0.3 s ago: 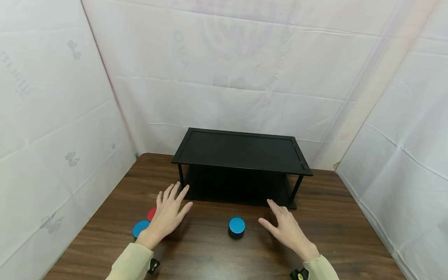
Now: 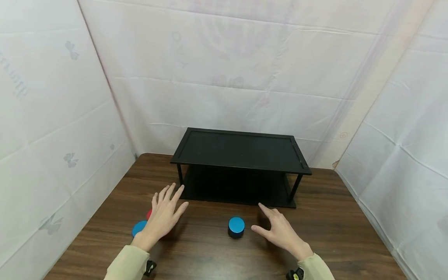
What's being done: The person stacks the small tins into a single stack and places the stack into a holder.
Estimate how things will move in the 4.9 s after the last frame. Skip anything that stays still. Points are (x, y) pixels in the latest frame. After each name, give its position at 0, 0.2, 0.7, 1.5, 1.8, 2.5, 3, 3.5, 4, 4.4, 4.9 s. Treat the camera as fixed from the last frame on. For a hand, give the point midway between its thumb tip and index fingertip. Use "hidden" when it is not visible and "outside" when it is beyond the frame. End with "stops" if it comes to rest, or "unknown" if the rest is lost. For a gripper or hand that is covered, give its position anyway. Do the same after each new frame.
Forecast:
blue-lidded round tin: (141, 230) (141, 230) (141, 230) (141, 230) (141, 230) (143, 232) (143, 231) (143, 229) (145, 224) (152, 220) (162, 217)
left hand: (179, 196) (175, 197) (161, 202) (147, 216) (145, 226) (138, 234) (137, 234) (137, 231) (138, 226) (146, 221) (157, 217)
right hand: (250, 217) (246, 223) (236, 227) (231, 226) stops

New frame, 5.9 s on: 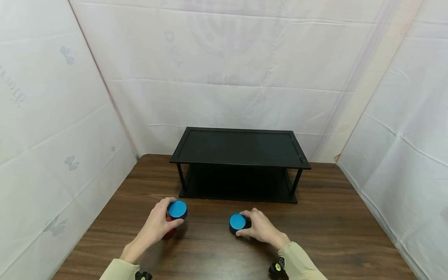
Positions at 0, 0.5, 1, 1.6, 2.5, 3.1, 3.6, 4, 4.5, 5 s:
blue-lidded round tin: (178, 211) (183, 210) (187, 209) (190, 209) (196, 209) (200, 208) (205, 209) (208, 210) (213, 209) (216, 209)
left hand: (173, 210) (179, 211) (183, 210) (186, 209) (192, 209) (197, 209) (201, 209) (204, 209) (209, 209) (212, 210)

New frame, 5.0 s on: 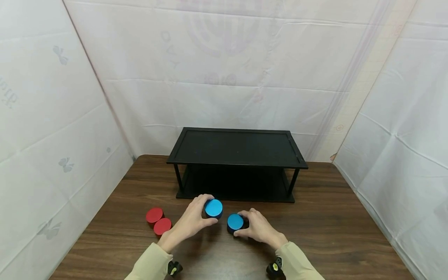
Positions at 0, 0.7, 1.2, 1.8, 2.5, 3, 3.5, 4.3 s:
blue-lidded round tin: (214, 209) (218, 211) (223, 212) (226, 213) (230, 215) (232, 215) (234, 216) (235, 217)
left hand: (210, 210) (215, 212) (219, 213) (224, 214) (227, 215) (229, 217) stops

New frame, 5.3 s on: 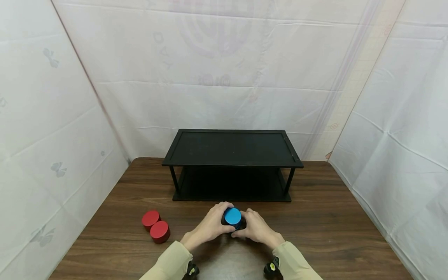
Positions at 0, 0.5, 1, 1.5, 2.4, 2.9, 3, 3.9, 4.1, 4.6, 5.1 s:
left hand: (230, 219) (230, 219) (230, 219) (230, 219) (219, 215) (207, 213) (205, 212) (183, 214) (179, 215) (169, 219) (163, 223)

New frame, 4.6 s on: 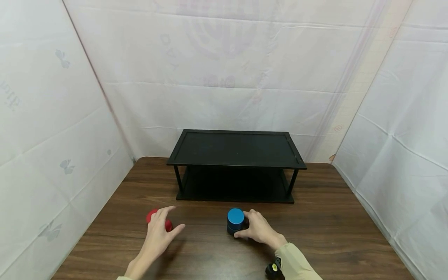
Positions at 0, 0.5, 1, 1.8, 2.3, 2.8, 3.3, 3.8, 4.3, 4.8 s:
red round tin: (166, 227) (166, 227) (166, 227) (164, 230) (165, 230) (165, 229) (165, 229) (165, 229) (169, 228) (176, 224)
left hand: (173, 218) (167, 221) (163, 225) (157, 230) (156, 232) (156, 231) (158, 231) (158, 231) (162, 230) (170, 226)

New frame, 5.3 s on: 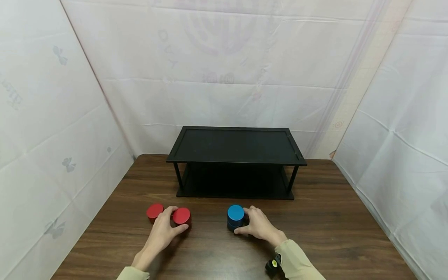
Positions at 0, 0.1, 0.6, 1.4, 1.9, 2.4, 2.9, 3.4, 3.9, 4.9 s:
red round tin: (182, 217) (183, 216) (187, 214) (195, 209) (200, 208) (206, 206) (210, 203) (216, 203) (222, 203) (231, 204)
left hand: (176, 219) (178, 218) (182, 215) (190, 210) (195, 208) (201, 205) (205, 204) (211, 203) (218, 203) (227, 205)

